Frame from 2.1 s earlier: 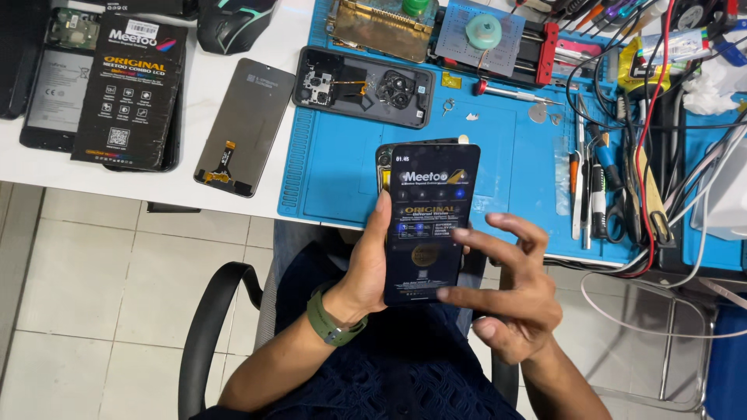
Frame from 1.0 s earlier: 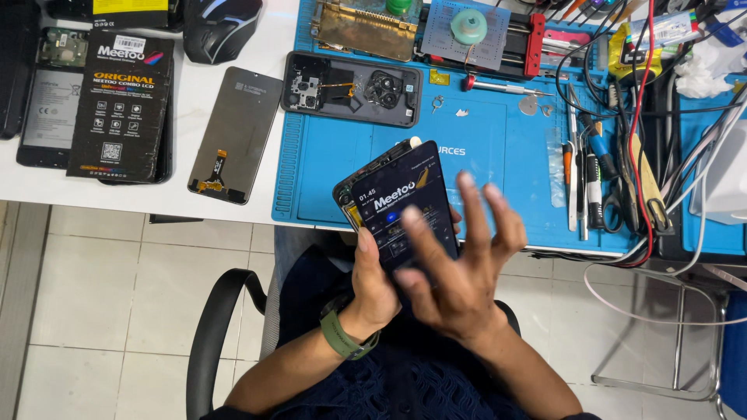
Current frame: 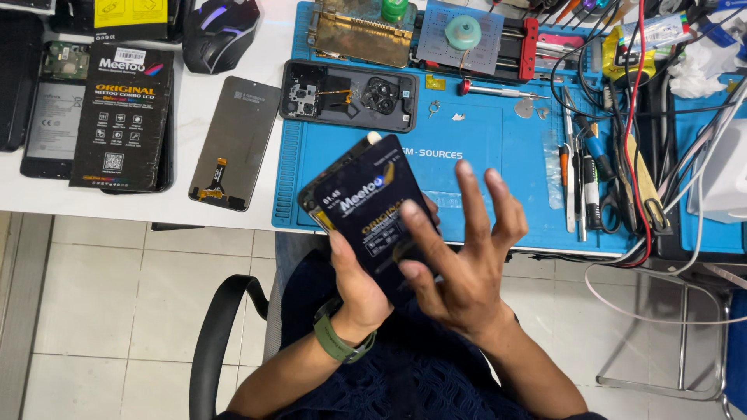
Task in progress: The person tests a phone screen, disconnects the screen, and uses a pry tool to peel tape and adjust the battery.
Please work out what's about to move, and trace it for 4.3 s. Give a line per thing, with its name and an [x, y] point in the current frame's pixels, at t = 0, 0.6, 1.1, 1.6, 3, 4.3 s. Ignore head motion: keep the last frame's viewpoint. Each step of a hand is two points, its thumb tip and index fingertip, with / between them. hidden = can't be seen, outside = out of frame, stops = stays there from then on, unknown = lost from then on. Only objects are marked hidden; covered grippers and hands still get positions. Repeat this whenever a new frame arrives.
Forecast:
Meetoo replacement phone screen: [376, 222] [349, 212] [357, 211] [336, 212] [406, 220] [394, 215]
open phone body with yellow-edged battery: [319, 213] [280, 203] [293, 209] [259, 210] [361, 163] [333, 191]
left hand: [329, 246]/[415, 211] [294, 231]/[383, 192] [309, 240]/[376, 191] [279, 239]/[362, 182] [365, 186]/[434, 207] [340, 221]/[426, 209]
right hand: [399, 295]/[395, 228] [398, 297]/[408, 229] [372, 294]/[363, 220] [393, 311]/[388, 250] [448, 290]/[441, 239] [388, 325]/[393, 262]

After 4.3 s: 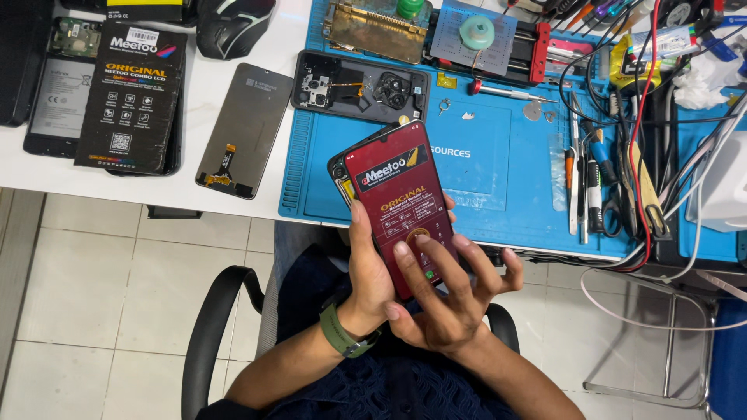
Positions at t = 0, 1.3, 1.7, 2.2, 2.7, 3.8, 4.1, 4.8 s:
Meetoo replacement phone screen: [403, 210] [394, 206] [390, 205] stops
open phone body with yellow-edged battery: [343, 183] [335, 181] [331, 180] stops
left hand: [349, 213]/[434, 205] [343, 209]/[428, 200] [339, 209]/[425, 199] [337, 209]/[425, 200] [334, 207]/[420, 195] stops
right hand: [394, 317]/[400, 256] [401, 275]/[394, 252] [398, 260]/[391, 248] [398, 262]/[389, 250] [399, 260]/[389, 245] [397, 261]/[388, 245] [396, 263]/[387, 248] [396, 270]/[384, 248]

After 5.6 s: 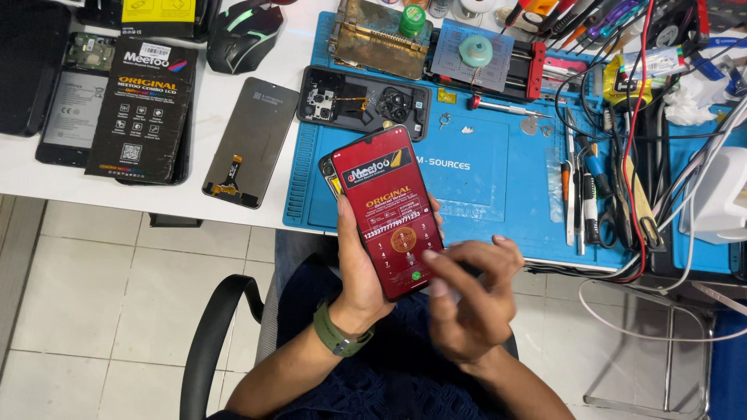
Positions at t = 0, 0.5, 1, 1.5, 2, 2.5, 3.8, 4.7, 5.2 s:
Meetoo replacement phone screen: [390, 211] [401, 227] [439, 222] [425, 192] [402, 184] [365, 190] [360, 186] [361, 188] [410, 242]
open phone body with yellow-edged battery: [331, 182] [353, 199] [421, 255] [420, 222] [487, 188] [440, 190] [433, 189] [419, 186] [419, 186]
left hand: [339, 209]/[419, 199] [355, 227]/[420, 206] [395, 239]/[429, 201] [369, 250]/[393, 235] [391, 230]/[410, 134] [356, 234]/[358, 149] [355, 229]/[360, 145] [356, 231]/[359, 146] [389, 283]/[417, 202]
right hand: [439, 282]/[431, 261] [452, 300]/[434, 256] [456, 296]/[485, 195] [452, 242]/[453, 167] [457, 238]/[461, 153] [450, 231]/[457, 201] [459, 197]/[455, 164] [485, 188]/[490, 156] [463, 222]/[426, 192]

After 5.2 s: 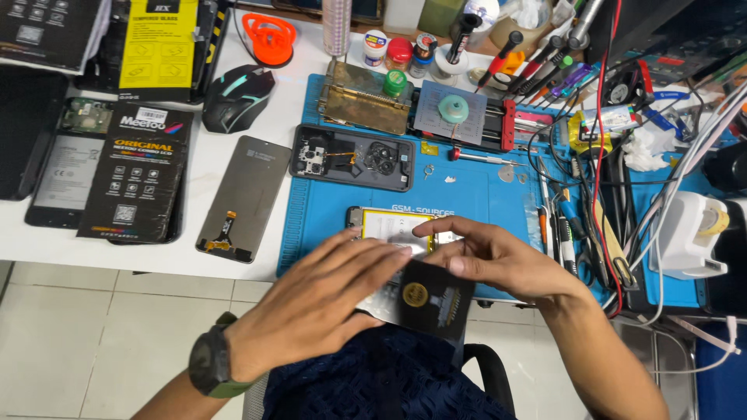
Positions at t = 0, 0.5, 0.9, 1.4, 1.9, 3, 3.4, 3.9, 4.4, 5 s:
Meetoo replacement phone screen: [403, 292] [356, 212] [150, 185] [135, 174] stops
open phone body with yellow-edged battery: [397, 230] [397, 230] [397, 230] [397, 230] [425, 241] [376, 235] [364, 243] [341, 258] [363, 240] [346, 246]
left hand: [384, 333]/[409, 256] [329, 254]/[323, 206] [170, 193]/[160, 170] [137, 169]/[98, 134] [405, 276]/[428, 212] [355, 235]/[396, 216] [351, 244]/[392, 223] [314, 261]/[373, 222] [323, 260]/[380, 210] [317, 286]/[360, 222]
right hand: [452, 274]/[416, 242] [395, 238]/[394, 199] [322, 273]/[312, 235] [491, 247]/[482, 232] [501, 238]/[492, 230] [506, 189]/[527, 194] [513, 185]/[522, 193] [520, 182]/[527, 186] [433, 277]/[440, 249] [393, 257]/[386, 237]

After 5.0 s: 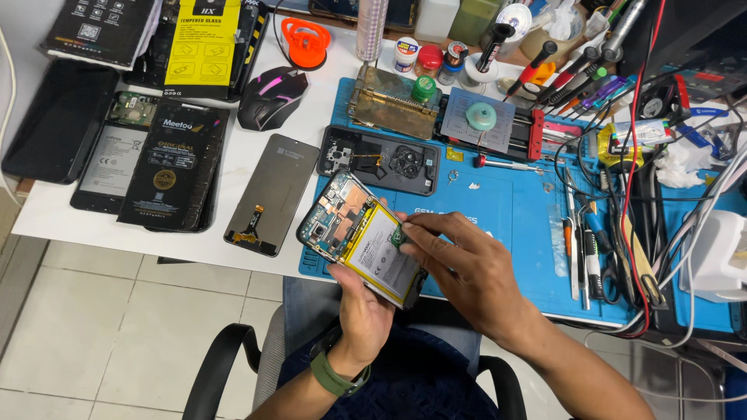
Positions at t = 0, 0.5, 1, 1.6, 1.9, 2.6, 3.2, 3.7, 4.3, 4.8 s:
open phone body with yellow-edged battery: [366, 240] [369, 243] [370, 252] [363, 256] [359, 274] [362, 271] [354, 280] [327, 257] [339, 270] [327, 250]
left hand: [335, 277]/[380, 219] [343, 281]/[384, 229] [356, 304]/[395, 233] [346, 298]/[376, 250] [361, 305]/[371, 228] [354, 303]/[381, 233] [349, 307]/[374, 238] [293, 268]/[346, 213] [332, 303]/[362, 238] [285, 254]/[345, 216]
right hand: [411, 254]/[406, 234] [408, 262]/[406, 245] [400, 267]/[403, 257] [387, 275]/[394, 244] [389, 261]/[402, 259] [389, 269]/[388, 244] [387, 248]/[389, 250] [400, 274]/[402, 245] [388, 269]/[392, 264] [483, 260]/[486, 234]

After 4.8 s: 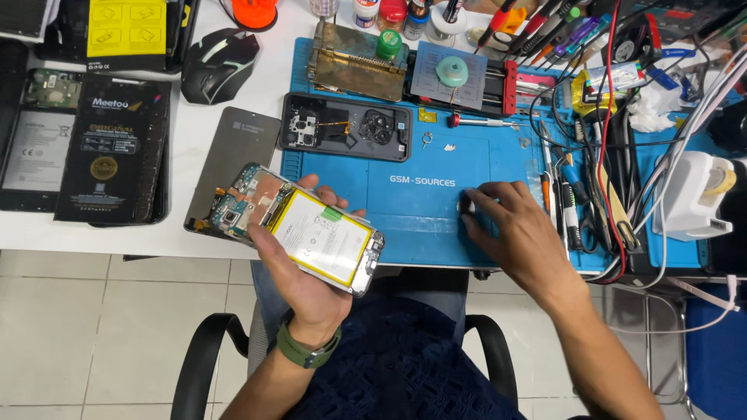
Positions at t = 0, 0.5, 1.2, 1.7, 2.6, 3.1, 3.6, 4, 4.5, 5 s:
open phone body with yellow-edged battery: [299, 229] [324, 239] [335, 242] [331, 243] [340, 237] [312, 239] [326, 257] [338, 259] [353, 259] [365, 262]
thin metal pry pick: [470, 207] [442, 216] [390, 232] [387, 232] [401, 243] [430, 250] [355, 233] [368, 229] [394, 228] [408, 243]
left hand: [252, 238]/[315, 191] [290, 249]/[346, 194] [308, 251]/[355, 194] [307, 264]/[354, 197] [307, 236]/[377, 196] [286, 255]/[337, 193] [309, 285]/[353, 207] [330, 297]/[368, 207] [361, 266]/[391, 212] [356, 246]/[371, 222]
right hand: [464, 223]/[466, 196] [488, 217]/[481, 219] [404, 243]/[397, 239] [403, 237]/[399, 244] [401, 256]/[412, 269] [431, 262]/[441, 265] [371, 232]/[365, 235] [381, 233]/[380, 238] [402, 239]/[414, 253] [406, 257]/[421, 272]

